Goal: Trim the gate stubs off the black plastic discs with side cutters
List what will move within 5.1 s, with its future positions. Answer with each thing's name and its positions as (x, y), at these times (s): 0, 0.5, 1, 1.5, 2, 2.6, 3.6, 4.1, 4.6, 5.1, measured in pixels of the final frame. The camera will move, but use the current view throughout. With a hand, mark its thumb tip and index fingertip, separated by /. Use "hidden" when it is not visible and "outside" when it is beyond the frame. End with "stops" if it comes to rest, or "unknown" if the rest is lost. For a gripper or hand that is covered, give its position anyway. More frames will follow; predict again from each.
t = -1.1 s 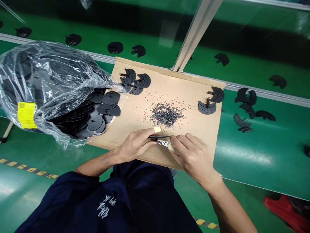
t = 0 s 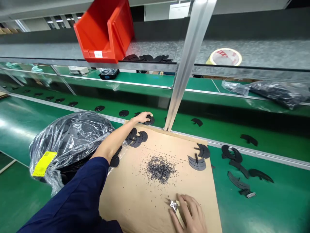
side cutters with cream handles: (177, 212) (178, 210) (169, 200) (169, 200) (169, 200) (169, 200) (169, 200) (169, 200) (169, 200) (170, 206)
black crescent plastic piece: (138, 115) (138, 116) (141, 188) (152, 195) (152, 196) (152, 197) (152, 196) (149, 201) (147, 206) (142, 196)
round black plastic disc: hidden hidden hidden (113, 147) (142, 193) (144, 193) (144, 192) (143, 199) (140, 204) (136, 195)
left hand: (151, 119)/(153, 116) (140, 115)/(138, 114) (139, 184)/(140, 185) (113, 153)/(118, 153) (138, 187)/(143, 193) (136, 185)/(143, 191) (145, 192)/(147, 187) (148, 203)/(154, 193) (148, 210)/(151, 200) (145, 202)/(147, 190)
right hand: (173, 208)/(176, 193) (172, 207)/(175, 194) (145, 194)/(141, 178) (151, 188)/(149, 184) (147, 193)/(145, 190) (147, 196)/(145, 192) (148, 196)/(147, 190) (148, 203)/(143, 200) (145, 207)/(143, 206) (167, 215)/(172, 191)

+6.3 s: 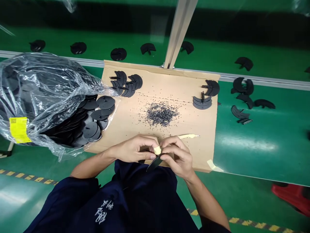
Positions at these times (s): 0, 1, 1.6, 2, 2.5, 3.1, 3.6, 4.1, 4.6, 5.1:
side cutters with cream handles: (183, 138) (183, 138) (181, 144) (169, 149) (169, 147) (173, 138) (173, 142) (177, 142) (179, 146) (171, 145)
black crescent plastic piece: (155, 164) (157, 146) (153, 142) (151, 143) (152, 144) (154, 133) (151, 137) (156, 136) (159, 145) (158, 146)
round black plastic disc: (156, 161) (150, 145) (147, 139) (145, 141) (146, 142) (148, 132) (146, 132) (150, 135) (153, 143) (151, 143)
left hand: (159, 159)/(155, 158) (159, 151)/(160, 141) (155, 144)/(155, 137) (155, 146)/(157, 139) (155, 148)/(157, 140) (158, 135)/(161, 128) (149, 128)/(150, 124) (155, 140)/(153, 132) (152, 140)/(160, 136) (153, 143)/(159, 137)
right hand: (159, 155)/(159, 153) (162, 149)/(164, 141) (178, 146)/(175, 134) (166, 152)/(165, 136) (166, 148)/(164, 137) (168, 139)/(171, 130) (167, 143)/(166, 133) (165, 141)/(169, 132) (174, 143)/(170, 136) (171, 142)/(166, 134)

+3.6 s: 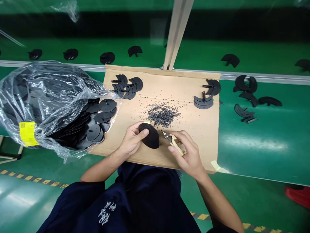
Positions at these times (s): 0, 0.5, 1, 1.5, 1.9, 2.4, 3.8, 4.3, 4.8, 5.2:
side cutters with cream handles: (174, 143) (178, 143) (180, 146) (172, 146) (171, 148) (172, 142) (190, 141) (186, 141) stops
black crescent plastic piece: (152, 138) (157, 137) (161, 146) (159, 147) (159, 148) (160, 144) (135, 49) (123, 51) stops
round black plastic disc: (147, 133) (151, 136) (154, 144) (152, 144) (152, 146) (155, 143) (132, 48) (120, 51) stops
black crescent plastic piece: (135, 50) (135, 50) (135, 50) (135, 50) (135, 50) (135, 50) hidden (125, 40) (151, 149) (162, 151)
left hand: (150, 130)/(151, 125) (156, 141)/(153, 133) (153, 141)/(161, 137) (154, 144)/(160, 138) (154, 146)/(161, 141) (154, 142)/(163, 138) (137, 53)/(135, 51) (124, 40)/(124, 39) (133, 120)/(132, 121) (108, 100)/(111, 101)
right hand: (168, 144)/(167, 134) (166, 142)/(170, 133) (176, 144)/(171, 137) (173, 143)/(167, 135) (174, 143)/(167, 137) (175, 137)/(171, 132) (187, 141)/(187, 132) (183, 140)/(187, 129) (151, 140)/(151, 136) (160, 141)/(161, 137)

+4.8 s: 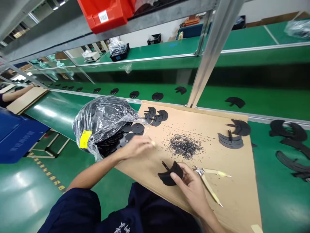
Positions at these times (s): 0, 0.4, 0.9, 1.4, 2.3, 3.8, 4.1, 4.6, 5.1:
black crescent plastic piece: (171, 175) (182, 180) (186, 181) (189, 177) (193, 184) (192, 178) (191, 178) (186, 179) (187, 178)
round black plastic disc: hidden (137, 129) (172, 171) (171, 172) (173, 183) (174, 175) (174, 175) (169, 175) (170, 173)
left hand: (154, 146)/(153, 147) (136, 125)/(138, 126) (165, 166)/(170, 169) (163, 163)/(168, 169) (173, 182)/(177, 183) (167, 164)/(177, 159) (168, 171)/(168, 182) (175, 183)/(177, 179) (176, 179)/(173, 178)
right hand: (169, 170)/(169, 166) (179, 173)/(179, 169) (177, 175)/(172, 165) (176, 175)/(173, 169) (177, 177)/(173, 178) (179, 174)/(176, 172) (178, 174)/(177, 174) (173, 176)/(174, 177) (175, 174)/(174, 173)

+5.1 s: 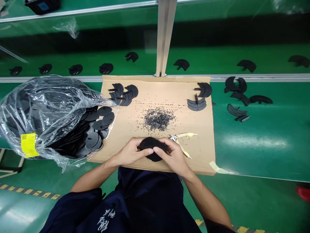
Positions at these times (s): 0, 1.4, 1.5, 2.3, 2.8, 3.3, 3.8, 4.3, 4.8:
black crescent plastic piece: (158, 151) (162, 145) (161, 145) (160, 143) (162, 144) (163, 145) (163, 143) stops
round black plastic disc: (149, 146) (152, 141) stops
left hand: (155, 150)/(154, 149) (158, 143)/(157, 142) (157, 143)/(157, 141) (155, 142)/(153, 142) (157, 145)/(157, 141) (157, 144)/(157, 143) (155, 141)/(154, 140) stops
right hand: (152, 146)/(153, 145) (157, 142)/(157, 140) (157, 142)/(157, 140) (158, 144)/(155, 139) (157, 143)/(159, 143) (158, 142)/(161, 143) (159, 142)/(158, 142) stops

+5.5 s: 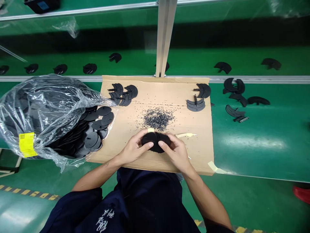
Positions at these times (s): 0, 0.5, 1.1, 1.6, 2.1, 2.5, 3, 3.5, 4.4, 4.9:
black crescent plastic piece: (163, 143) (163, 142) (165, 140) (163, 140) (163, 140) (160, 139) (158, 139) (160, 139) (157, 147) (159, 150)
round black plastic disc: (149, 140) (147, 138) (140, 133) (134, 127) (130, 124) (150, 139) (149, 137) (150, 138) (148, 146) (151, 148)
left hand: (154, 143)/(155, 131) (153, 141)/(153, 133) (146, 134)/(145, 127) (135, 125)/(137, 127) (131, 122)/(130, 117) (150, 137)/(149, 132) (150, 134)/(148, 129) (152, 136)/(149, 133) (156, 150)/(159, 138) (157, 152)/(161, 143)
right hand: (158, 140)/(158, 140) (160, 139)/(160, 139) (162, 137)/(163, 138) (161, 137)/(162, 139) (161, 136)/(161, 137) (158, 136)/(155, 134) (156, 138)/(153, 135) (153, 138)/(156, 139) (155, 144)/(154, 146) (151, 150)/(155, 150)

